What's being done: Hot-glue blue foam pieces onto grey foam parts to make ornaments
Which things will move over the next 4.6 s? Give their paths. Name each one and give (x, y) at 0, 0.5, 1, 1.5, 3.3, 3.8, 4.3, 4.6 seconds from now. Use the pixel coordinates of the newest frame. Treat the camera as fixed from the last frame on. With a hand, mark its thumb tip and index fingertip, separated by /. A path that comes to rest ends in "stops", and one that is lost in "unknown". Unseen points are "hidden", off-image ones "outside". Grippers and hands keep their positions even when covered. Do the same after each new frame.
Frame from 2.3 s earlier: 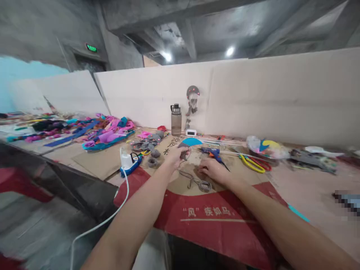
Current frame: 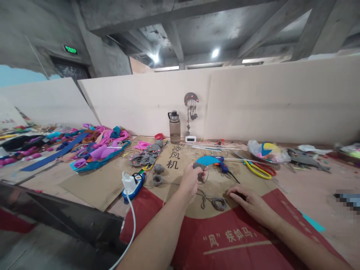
blue foam crescent partly wrapped in grey yarn: (206, 160) (210, 163) (214, 165) (212, 165) (204, 162) (205, 162) (199, 158) (210, 163)
left hand: (204, 172)/(203, 168) (211, 166)/(206, 167) (215, 170)/(208, 171) (214, 169)/(206, 170) (206, 167)/(200, 168) (204, 168)/(200, 167) (200, 165)/(196, 164) (208, 168)/(205, 167)
right hand: (229, 193)/(228, 198) (232, 184)/(229, 183) (215, 174)/(216, 175) (219, 179)/(221, 182) unknown

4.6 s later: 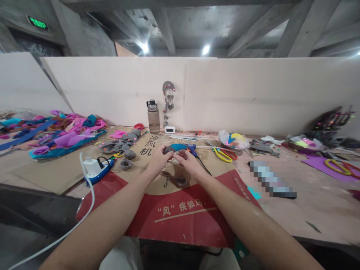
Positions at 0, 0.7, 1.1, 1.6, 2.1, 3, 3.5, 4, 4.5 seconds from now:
blue foam crescent partly wrapped in grey yarn: (177, 147) (185, 141) (167, 130) (144, 128) (174, 133) (185, 137) (190, 143) (178, 135) (187, 140)
loose coil of grey yarn: (181, 181) (181, 181) (181, 181) (194, 163) (184, 221) stops
left hand: (174, 152)/(172, 151) (182, 143)/(179, 143) (164, 132)/(163, 135) (143, 132)/(144, 133) (172, 139)/(169, 137) (182, 144)/(181, 144) (188, 152)/(189, 152) (175, 141)/(173, 140) (184, 145)/(181, 145)
right hand: (174, 155)/(177, 153) (186, 148)/(186, 151) (183, 146)/(182, 152) (204, 137)/(200, 141) (184, 149)/(184, 152) (187, 147)/(190, 148) (189, 148)/(191, 151) unknown

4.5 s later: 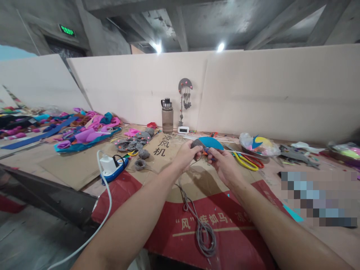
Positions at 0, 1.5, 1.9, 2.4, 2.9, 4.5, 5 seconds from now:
blue foam crescent partly wrapped in grey yarn: (208, 143) (212, 147) (211, 147) (213, 148) (198, 138) (192, 137) (192, 136)
scissors with yellow and red handles: (244, 158) (244, 158) (244, 158) (244, 158) (244, 158) (242, 160) (258, 171)
left hand: (204, 147)/(201, 147) (209, 155)/(208, 153) (209, 156)/(209, 154) (210, 156)/(209, 156) (196, 144)/(194, 144) (191, 140)/(189, 141) (190, 141)/(188, 142)
right hand: (209, 149)/(210, 150) (212, 154)/(212, 156) (211, 152)/(209, 154) (212, 155)/(213, 157) (206, 153)/(204, 157) (242, 161)/(248, 161) (260, 164)/(263, 165)

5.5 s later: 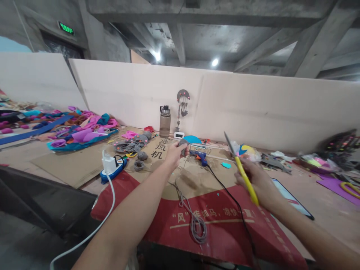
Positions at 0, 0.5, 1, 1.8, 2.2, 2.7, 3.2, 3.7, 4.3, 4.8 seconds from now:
blue foam crescent partly wrapped in grey yarn: (191, 140) (191, 139) (194, 143) (192, 141) (191, 142) (191, 142) (192, 142) (193, 143) (195, 147) (195, 147)
scissors with yellow and red handles: (224, 167) (202, 160) stops

